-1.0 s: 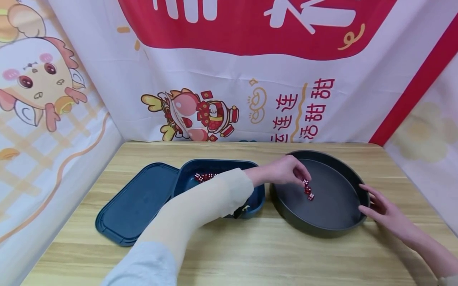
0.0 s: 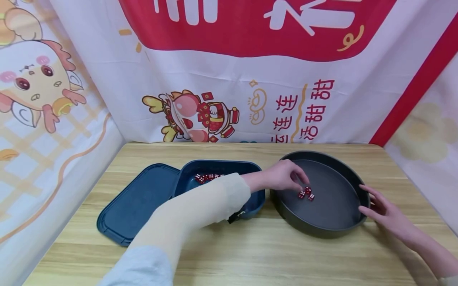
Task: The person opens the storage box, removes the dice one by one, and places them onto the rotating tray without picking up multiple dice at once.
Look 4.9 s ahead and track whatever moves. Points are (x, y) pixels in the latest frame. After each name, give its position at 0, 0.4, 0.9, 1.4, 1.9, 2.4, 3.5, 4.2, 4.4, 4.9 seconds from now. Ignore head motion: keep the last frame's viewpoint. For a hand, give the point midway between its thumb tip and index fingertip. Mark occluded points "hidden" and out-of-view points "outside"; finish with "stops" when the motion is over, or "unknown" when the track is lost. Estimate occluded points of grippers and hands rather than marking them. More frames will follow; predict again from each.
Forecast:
red die with white pips: (227, 178) (227, 178) (227, 178) (227, 178) (226, 180) (226, 181) (292, 187) (324, 198) (328, 199) (320, 201)
left hand: (301, 186) (280, 186) (245, 178) (229, 179) (226, 182) (227, 184) (289, 187) (323, 199) (326, 199) (324, 194)

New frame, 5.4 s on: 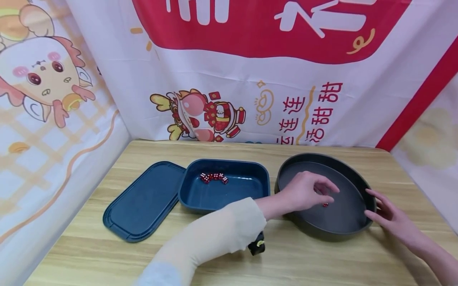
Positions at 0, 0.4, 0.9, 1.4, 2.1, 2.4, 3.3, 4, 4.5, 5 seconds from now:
red die with white pips: (225, 180) (225, 180) (225, 180) (225, 180) (224, 183) (228, 180) (285, 166) (301, 177) (312, 186) (312, 186)
left hand: (331, 197) (306, 198) (262, 183) (228, 181) (224, 184) (227, 180) (284, 167) (300, 177) (302, 180) (294, 179)

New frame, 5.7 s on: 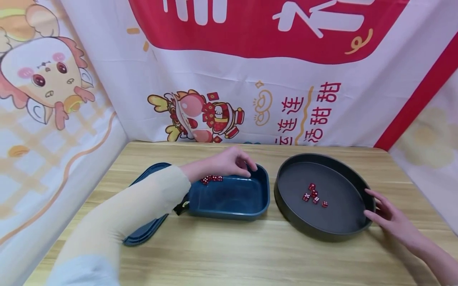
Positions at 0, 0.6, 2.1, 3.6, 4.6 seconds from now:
red die with white pips: (220, 179) hidden (219, 181) (269, 172) (300, 173)
left hand: (250, 172) (226, 175) (219, 182) (267, 172) (298, 173)

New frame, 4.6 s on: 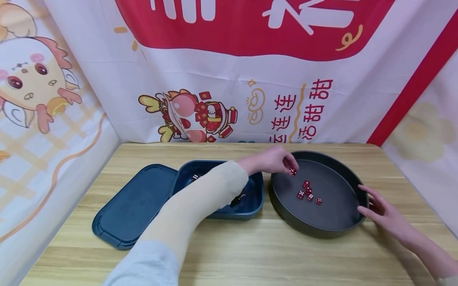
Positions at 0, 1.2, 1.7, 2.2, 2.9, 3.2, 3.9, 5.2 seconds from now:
red die with white pips: (293, 172) (298, 188) stops
red die with white pips: hidden hidden (208, 179) (208, 179) (208, 177) (208, 177) (210, 180) (242, 172)
left hand: (291, 172) (274, 177) (241, 171) (218, 172) (206, 177) (207, 178) (209, 179) (240, 173)

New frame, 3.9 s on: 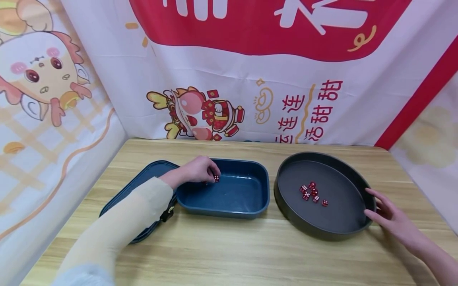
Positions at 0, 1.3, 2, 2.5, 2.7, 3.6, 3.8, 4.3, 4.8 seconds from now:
red die with white pips: (216, 179) (249, 172) (278, 168) (298, 172) (300, 174) (303, 182) stops
left hand: (215, 178) (247, 172) (276, 169) (296, 173) (299, 175) (304, 175) (303, 176) (284, 174) (253, 173)

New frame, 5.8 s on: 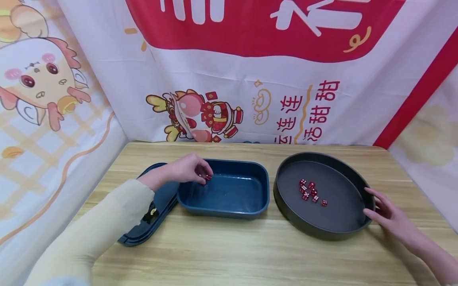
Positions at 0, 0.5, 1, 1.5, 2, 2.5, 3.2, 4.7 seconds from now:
red die with white pips: (203, 181) (204, 181) (209, 183) (213, 185) (215, 180) (232, 175) (274, 174) (298, 193)
left hand: (206, 179) (204, 181) (207, 181) (212, 187) (215, 181) (232, 176) (272, 174) (297, 186)

